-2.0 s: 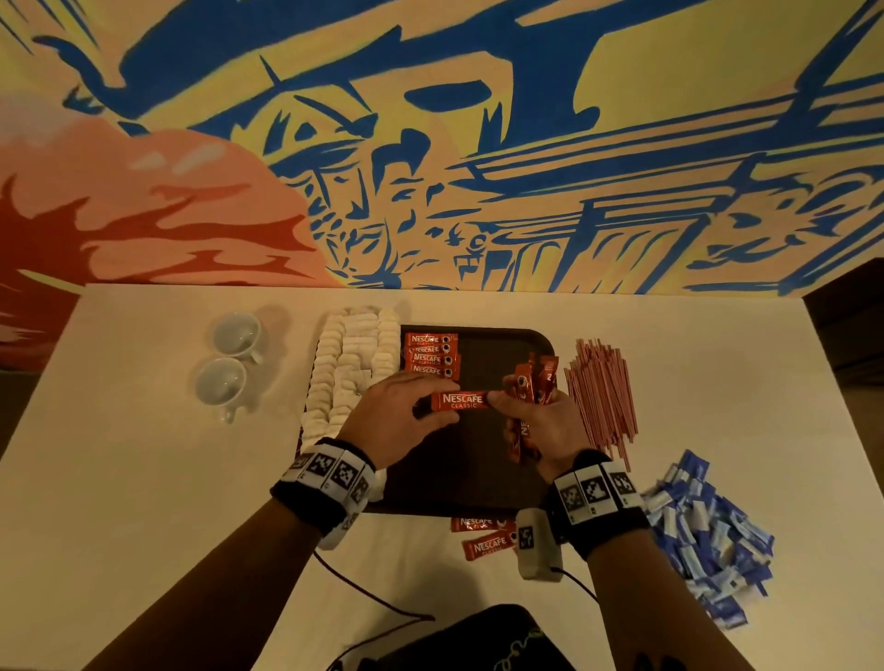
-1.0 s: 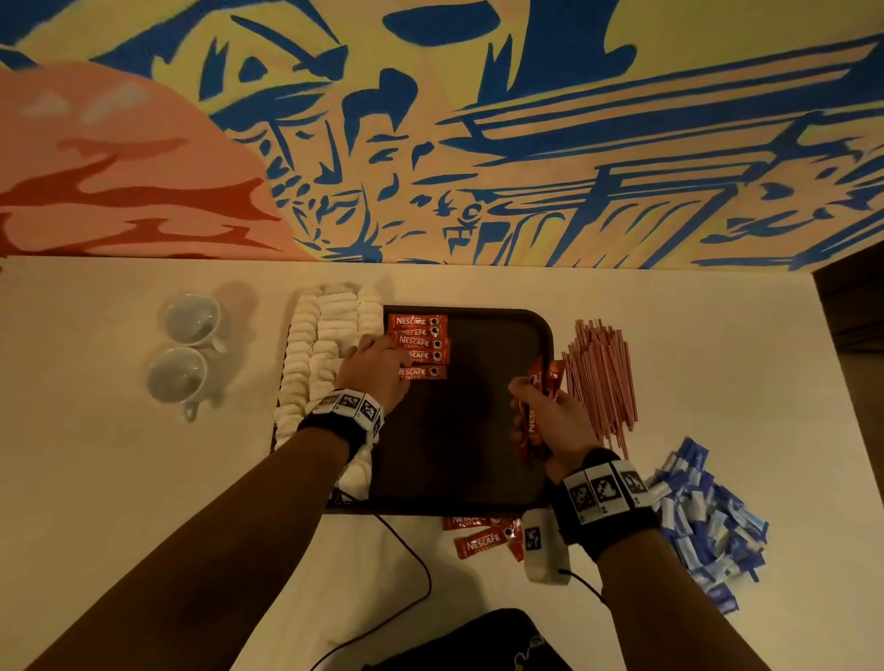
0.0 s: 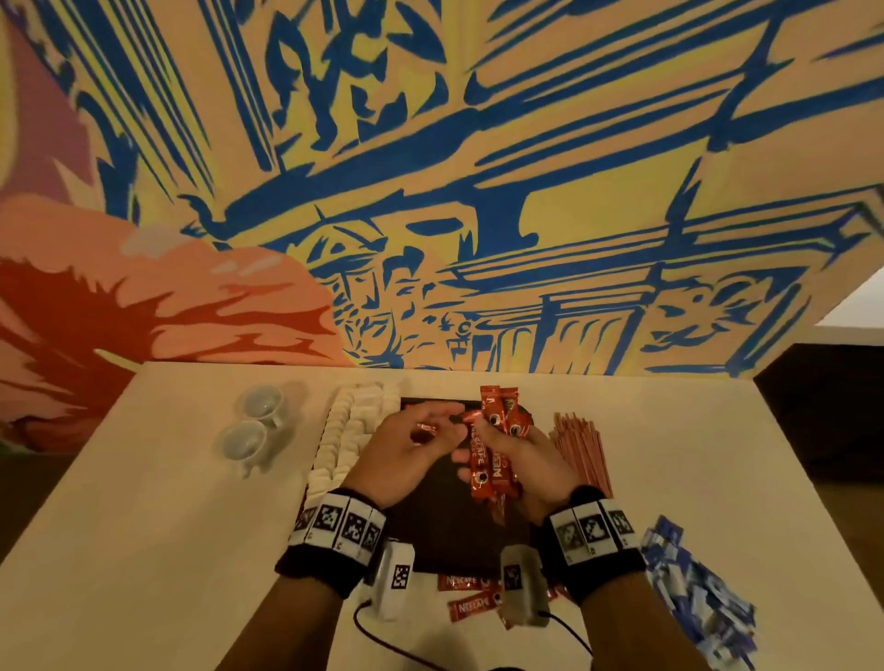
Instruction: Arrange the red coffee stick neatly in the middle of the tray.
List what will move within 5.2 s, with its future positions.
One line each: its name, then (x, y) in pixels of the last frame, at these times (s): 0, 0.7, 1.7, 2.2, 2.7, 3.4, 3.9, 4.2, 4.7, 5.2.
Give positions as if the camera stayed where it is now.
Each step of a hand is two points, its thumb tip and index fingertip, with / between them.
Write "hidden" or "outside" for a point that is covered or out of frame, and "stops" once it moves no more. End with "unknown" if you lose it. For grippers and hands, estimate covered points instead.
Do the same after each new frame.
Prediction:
bunch of red coffee sticks: (495, 443) (551, 451) (513, 446) (488, 463) (485, 472) (475, 464) (490, 460) (489, 460) (494, 462) (492, 466)
red Nescafe stick 2: hidden (470, 449) (429, 446) (426, 457) (426, 453) hidden hidden hidden (424, 452) (424, 452)
red Nescafe stick 3: hidden hidden hidden hidden hidden (464, 455) (446, 460) (437, 452) (427, 465) (428, 470)
left hand: (460, 425)/(464, 407) (428, 436)/(439, 441) (423, 453)/(427, 433) (418, 458)/(421, 447) (418, 456)/(420, 441) (451, 465)/(452, 454) (436, 465)/(442, 444) (430, 458)/(435, 444) (414, 464)/(419, 451) (416, 465)/(415, 449)
right hand: (473, 419)/(461, 421) (510, 456)/(511, 450) (486, 440)/(483, 455) (477, 440)/(469, 454) (470, 456)/(467, 461) (459, 453)/(457, 456) (463, 450)/(466, 465) (468, 441)/(466, 465) (480, 446)/(478, 454) (483, 458)/(475, 457)

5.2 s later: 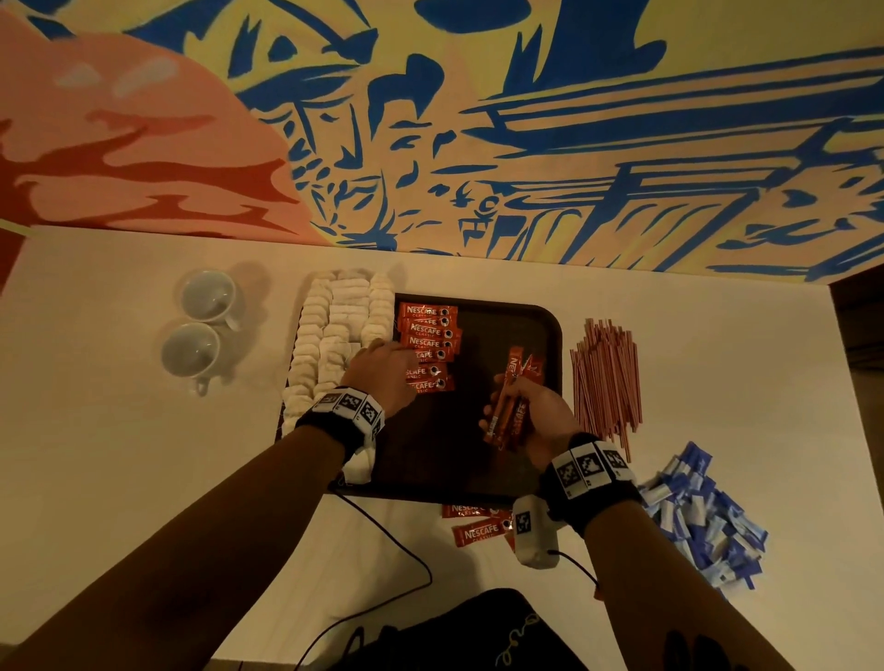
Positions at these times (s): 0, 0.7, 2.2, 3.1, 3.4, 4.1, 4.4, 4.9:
bunch of red coffee sticks: (514, 397) (462, 357) (491, 377) (498, 387) (520, 396) (511, 396) (489, 357) (474, 356)
red Nescafe stick 4: hidden hidden (466, 385) (435, 387) (434, 402) stops
left hand: (416, 385)/(414, 362) (409, 366)/(418, 346) (466, 393)/(459, 366) (428, 398)/(428, 374) (425, 402)/(432, 383) (415, 400)/(419, 382) (416, 396)/(420, 374) (419, 397)/(419, 372)
right hand: (504, 388)/(492, 383) (439, 378)/(463, 374) (474, 364)/(467, 358) (466, 382)/(465, 384) (500, 391)/(492, 390) (493, 389)/(482, 390) (473, 360)/(469, 358) (462, 366)/(460, 370)

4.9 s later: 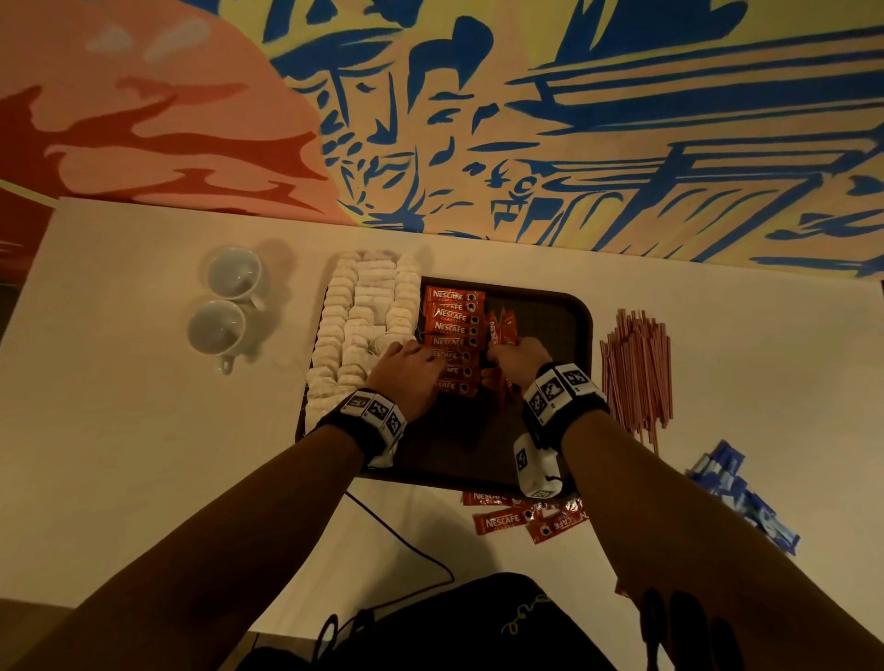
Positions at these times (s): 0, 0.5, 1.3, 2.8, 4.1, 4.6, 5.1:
bunch of red coffee sticks: (501, 343) (512, 353) (534, 381) (531, 400) (524, 424) (530, 412) (539, 416)
red Nescafe stick 5: hidden hidden (466, 392) hidden (448, 407) stops
red Nescafe stick 6: hidden hidden hidden (498, 428) (448, 424) hidden hidden
red Nescafe stick 7: hidden hidden hidden hidden (503, 400) (486, 402) (472, 430)
left hand: (443, 383)/(444, 357) (461, 355)/(459, 340) (443, 385)/(441, 386) (507, 430)/(494, 407) (446, 424)/(449, 402) (471, 414)/(465, 383) (468, 435)/(471, 424)
right hand: (489, 353)/(487, 357) (489, 347)/(487, 344) (497, 380)/(500, 393) (513, 397)/(509, 379) (507, 413)/(500, 423) (506, 417)/(502, 421) (502, 420)/(498, 427)

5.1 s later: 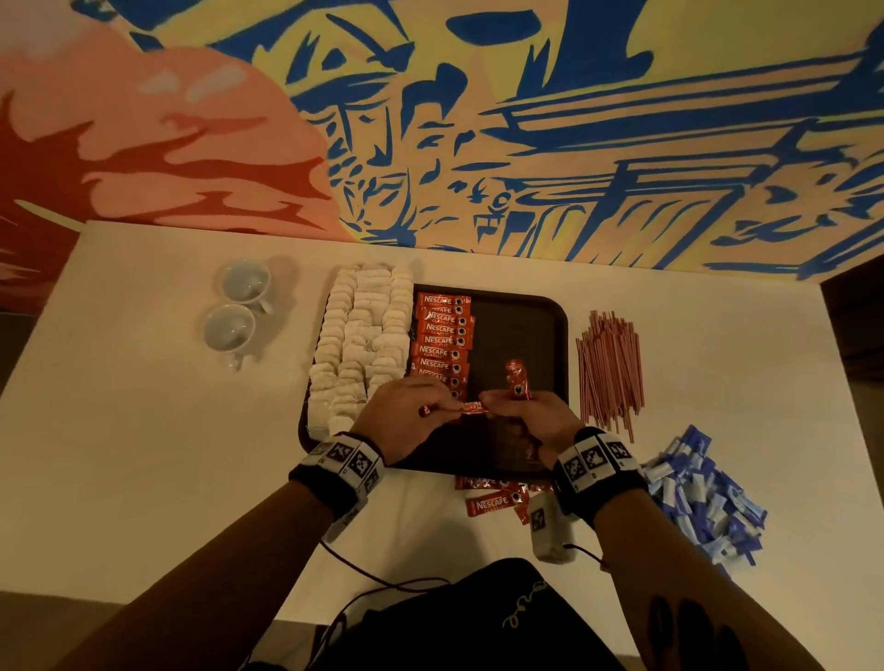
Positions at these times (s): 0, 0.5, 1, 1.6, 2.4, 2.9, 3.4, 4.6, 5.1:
bunch of red coffee sticks: (519, 394) (522, 391) (520, 394) (525, 416) (524, 419) (518, 395) (538, 392) (543, 435) (530, 430)
red Nescafe stick 7: (460, 408) (467, 414) (457, 413) (439, 432) (436, 422) hidden hidden (436, 422) hidden
red Nescafe stick 8: hidden hidden hidden hidden hidden (486, 410) (469, 406) (436, 438) hidden
left hand: (456, 412)/(460, 403) (456, 418)/(463, 407) (465, 418)/(466, 395) (438, 427)/(442, 412) (432, 418)/(431, 402) (474, 423)/(470, 400) (458, 401)/(466, 392) (427, 439)/(427, 424) (478, 424)/(474, 404)
right hand: (486, 398)/(484, 407) (483, 404)/(485, 389) (483, 404)/(484, 406) (518, 394)/(501, 409) (509, 409)/(500, 413) (489, 398)/(487, 396) (495, 400)/(494, 403) (538, 432)/(525, 428) (524, 444)/(512, 437)

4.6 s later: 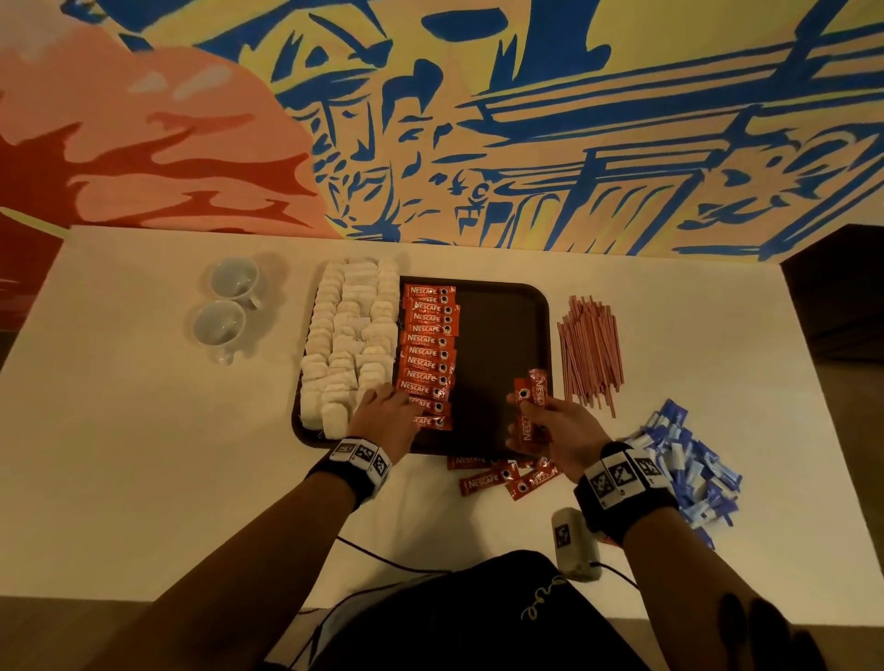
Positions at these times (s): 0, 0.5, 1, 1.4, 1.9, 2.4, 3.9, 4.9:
bunch of red coffee sticks: (529, 410) (516, 403) (510, 428) hidden hidden hidden hidden hidden
red Nescafe stick 9: hidden (497, 403) (496, 427) (414, 409) (425, 435) hidden (425, 425) (425, 425)
red Nescafe stick 10: hidden hidden hidden (534, 437) (492, 434) (449, 441) (426, 438) (426, 439)
left hand: (418, 423)/(418, 409) (466, 400)/(462, 384) (498, 448)/(490, 419) (409, 420)/(406, 402) (410, 430)/(420, 423) (415, 415)/(424, 380) (413, 416)/(415, 398) (413, 389)/(415, 370)
right hand: (524, 407)/(512, 404) (511, 417)/(499, 412) (501, 441)/(495, 432) (527, 438)/(510, 440) (498, 445)/(494, 431) (457, 448)/(447, 432) (451, 426)/(451, 417) (450, 398)/(457, 386)

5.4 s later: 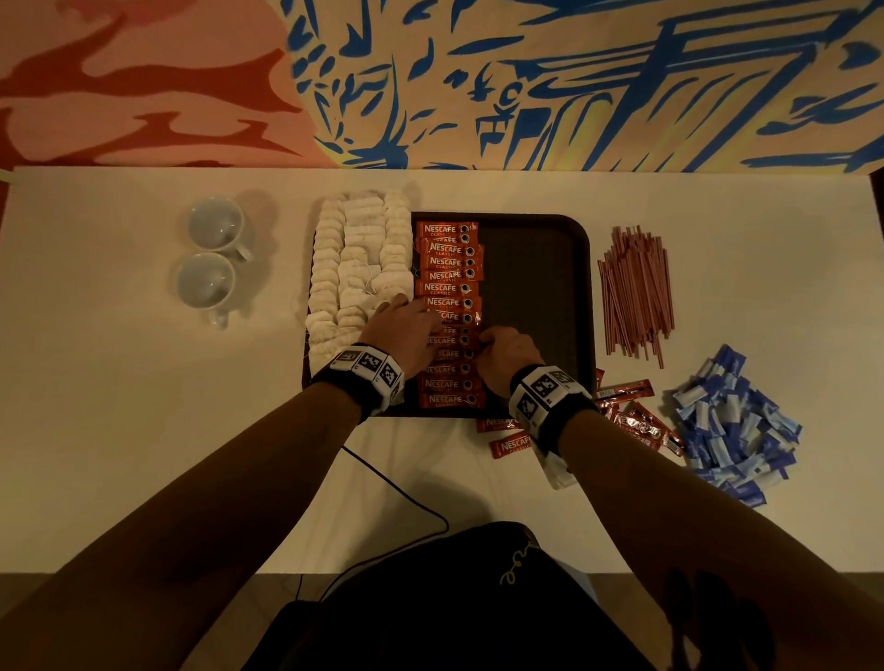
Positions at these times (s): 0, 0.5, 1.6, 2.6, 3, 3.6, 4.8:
red Nescafe stick 11: (512, 444) (512, 444) (582, 465) (524, 468) (528, 453) (535, 429) (530, 465)
red Nescafe stick 12: (497, 425) (497, 425) (497, 425) (497, 425) (497, 425) (497, 425) (507, 459)
red Nescafe stick 13: (626, 392) (626, 392) (626, 392) (625, 423) (632, 443) (550, 484) hidden
small bunch of red coffee sticks: (642, 425) (642, 425) (627, 445) (663, 456) (683, 461) (652, 460) (596, 461)
red Nescafe stick 14: (664, 500) (664, 500) (664, 500) (664, 500) (664, 500) (664, 500) (553, 480)
left hand: (437, 344)/(437, 322) (491, 382)/(489, 362) (577, 469)/(567, 428) (592, 449)/(587, 421) (598, 442)/(595, 431) (540, 469)/(527, 438) (521, 472)/(513, 460)
right hand: (479, 355)/(483, 336) (594, 356)/(584, 339) (627, 436)/(621, 410) (647, 455)/(657, 445) (662, 460)/(659, 439) (626, 466)/(628, 448) (572, 460)/(581, 450)

